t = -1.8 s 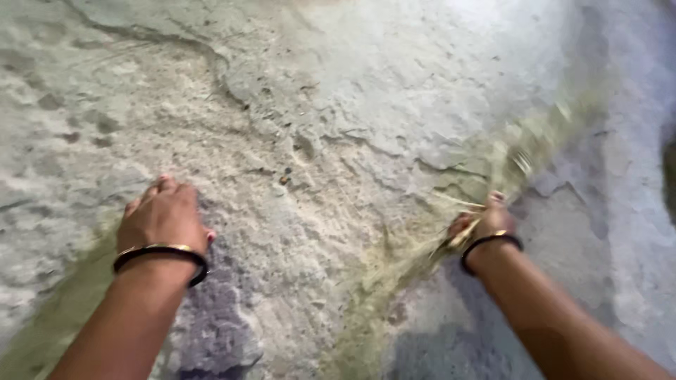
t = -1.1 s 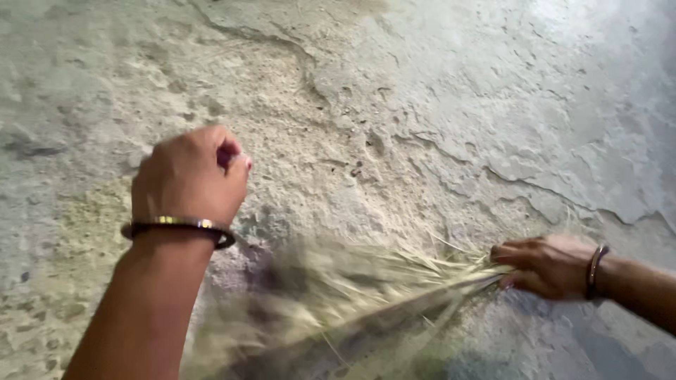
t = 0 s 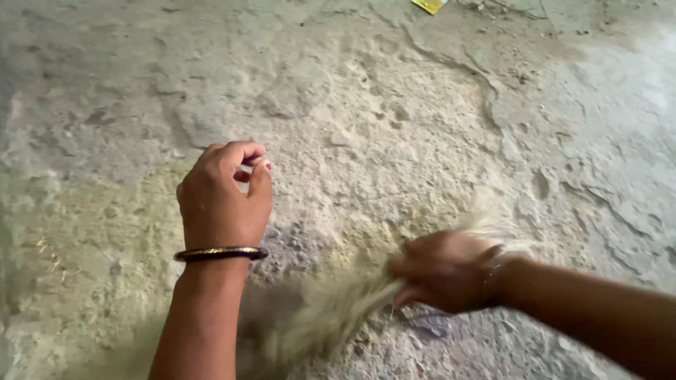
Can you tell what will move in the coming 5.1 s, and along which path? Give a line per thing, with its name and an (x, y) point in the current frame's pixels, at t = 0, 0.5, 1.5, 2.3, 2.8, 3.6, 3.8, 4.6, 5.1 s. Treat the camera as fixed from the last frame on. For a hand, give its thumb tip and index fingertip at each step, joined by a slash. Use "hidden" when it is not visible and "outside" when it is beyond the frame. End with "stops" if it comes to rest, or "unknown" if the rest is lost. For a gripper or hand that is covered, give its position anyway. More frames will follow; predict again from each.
straw hand broom: (333, 306) (311, 72) (538, 146) (588, 50) (566, 63) (461, 13) (492, 168) (452, 11) (363, 87)
yellow and white sachet: (429, 4) (429, 4) (429, 4) (429, 4) (429, 4) outside outside outside outside
left hand: (265, 165)/(259, 153) (216, 204)/(211, 189) (374, 206)/(355, 155) (362, 206)/(348, 154) (365, 207)/(352, 154) (452, 118)/(430, 100) (458, 67)/(416, 51) outside (317, 59)/(299, 46)
right hand: (391, 300)/(405, 283) (360, 134)/(376, 132) (515, 189)/(489, 211) (607, 140)/(593, 148) (567, 119)/(566, 141) (551, 48)/(556, 54) (590, 110)/(572, 101) (538, 11)/(543, 17) (441, 74)/(436, 68)

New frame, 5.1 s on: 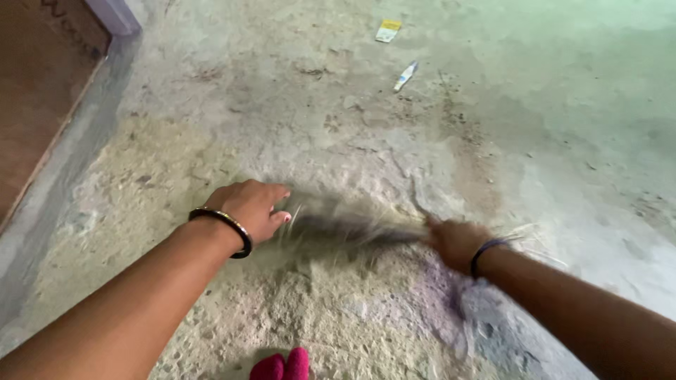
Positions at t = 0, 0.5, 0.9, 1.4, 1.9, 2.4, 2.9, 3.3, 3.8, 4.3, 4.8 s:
straw hand broom: (354, 222) (298, 259) (314, 115) (268, 157) (241, 159) (322, 43) (357, 84) (445, 119) (530, 153) (501, 193) (497, 103)
small white and blue tube: (406, 76) (406, 76) (406, 76) (406, 76) (406, 76) (406, 76) (406, 76) (431, 61) (437, 44) stops
left hand: (285, 216)/(283, 195) (256, 209)/(254, 189) (221, 187)/(220, 171) (235, 106)/(232, 95) (225, 85)/(225, 78) (232, 106)/(233, 97) (321, 137)/(323, 129) (420, 170)/(428, 158) (438, 173)/(458, 159) (422, 137)/(420, 126) (405, 163)/(401, 148)
right hand: (425, 240)/(431, 226) (363, 257)/(368, 245) (381, 172)/(394, 171) (301, 158)/(306, 145) (273, 164)/(273, 154) (342, 82)/(359, 86) (415, 134)/(430, 141) (524, 179)/(537, 194) (631, 217)/(645, 233) (623, 234)/(631, 240) (558, 148)/(566, 174)

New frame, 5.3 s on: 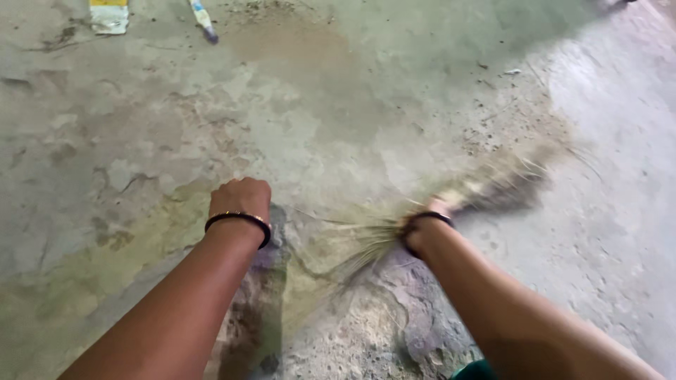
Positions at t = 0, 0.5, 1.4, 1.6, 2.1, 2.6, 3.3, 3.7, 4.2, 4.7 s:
straw hand broom: (486, 188) (500, 125) (386, 150) (360, 144) (601, 153) (406, 97) (325, 109) (579, 155) (430, 138) (360, 261)
left hand: (247, 205)/(252, 206) (256, 203)/(262, 200) (300, 177)/(277, 156) (327, 169)/(305, 138) (407, 180)/(403, 145) (378, 170)/(373, 134) (336, 175)/(328, 136) (390, 170)/(386, 131) (381, 177)/(376, 135) (344, 169)/(335, 124)
right hand: (437, 198)/(421, 209) (484, 165)/(454, 179) (476, 188)/(483, 189) (460, 190)/(467, 197) (570, 199)/(561, 216) (425, 159)/(426, 162) (352, 185)/(357, 189) (544, 227)/(550, 236) (416, 212)/(424, 220) (439, 230)/(439, 212)

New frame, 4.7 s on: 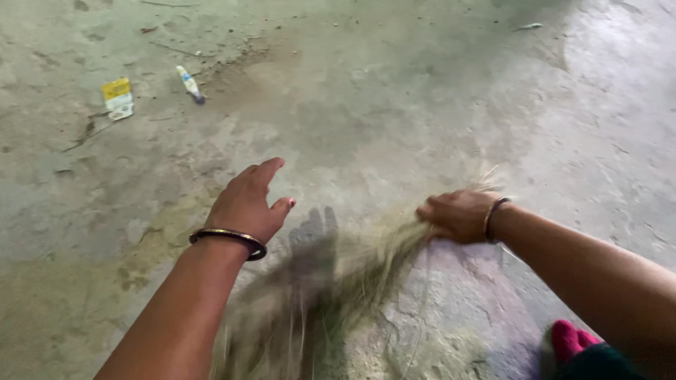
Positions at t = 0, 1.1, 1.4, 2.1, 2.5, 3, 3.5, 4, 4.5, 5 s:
straw hand broom: (343, 280) (330, 121) (529, 85) (503, 2) (448, 31) (618, 45) (404, 12) (604, 42) outside outside
thin white wrapper strip: (530, 26) (530, 26) (530, 26) (530, 26) (530, 26) (530, 26) outside outside stops
left hand: (292, 201)/(279, 161) (309, 200)/(299, 159) (334, 187)/(324, 147) (408, 95)/(389, 57) (435, 53)/(429, 21) (480, 35)/(483, 15) (471, 46)/(469, 24) (454, 34)/(453, 14) (485, 5)/outside outside
right hand: (418, 241)/(423, 220) (354, 180)/(361, 198) (461, 123)/(456, 138) (463, 64)/(453, 81) (438, 70)/(435, 83) (553, 82)/(553, 97) (451, 82)/(455, 90) (577, 78)/(579, 87) (554, 26)/(569, 26) (520, 46)/(528, 50)

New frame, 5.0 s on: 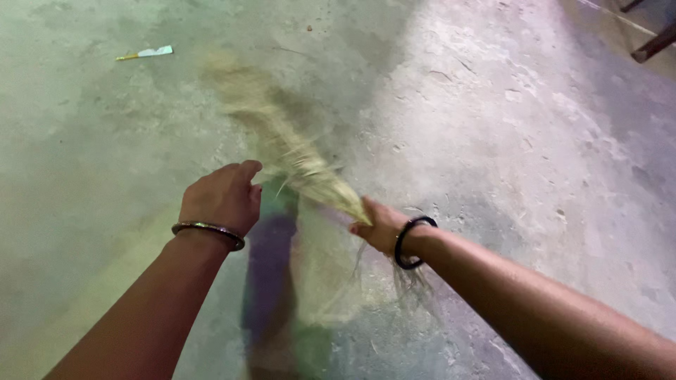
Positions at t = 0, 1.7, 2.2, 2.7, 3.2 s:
straw hand broom: (296, 153) (398, 62) (403, 30) (405, 40) (359, 79)
left hand: (254, 188)/(255, 168) (282, 110)/(276, 73) (353, 82)/(352, 53) (363, 62)/(362, 38) (365, 47)/(362, 27)
right hand: (350, 225)/(361, 212) (395, 117)/(405, 118) (456, 86)/(461, 81) (454, 85)/(459, 81) (411, 101)/(410, 103)

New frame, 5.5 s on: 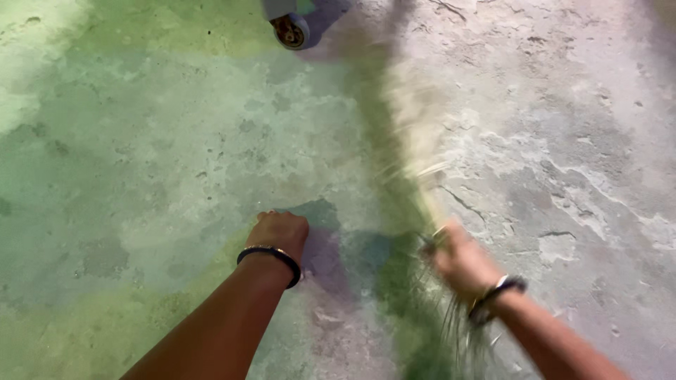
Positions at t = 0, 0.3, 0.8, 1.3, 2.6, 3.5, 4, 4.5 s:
straw hand broom: (419, 164) (402, 143) (473, 122) (474, 125) (533, 80) (632, 28) outside outside
left hand: (283, 258)/(289, 247) (288, 264)/(290, 246) (298, 280)/(292, 250) (404, 207)/(386, 172) (400, 192)/(404, 141) (422, 101)/(422, 63) (412, 74)/(407, 56) (411, 64)/(408, 57)
right hand: (430, 240)/(425, 239) (479, 228)/(484, 219) (541, 219)/(551, 192) (541, 217)/(554, 192) (581, 179)/(587, 174) (603, 57)/(599, 74) (599, 20)/(593, 23) outside

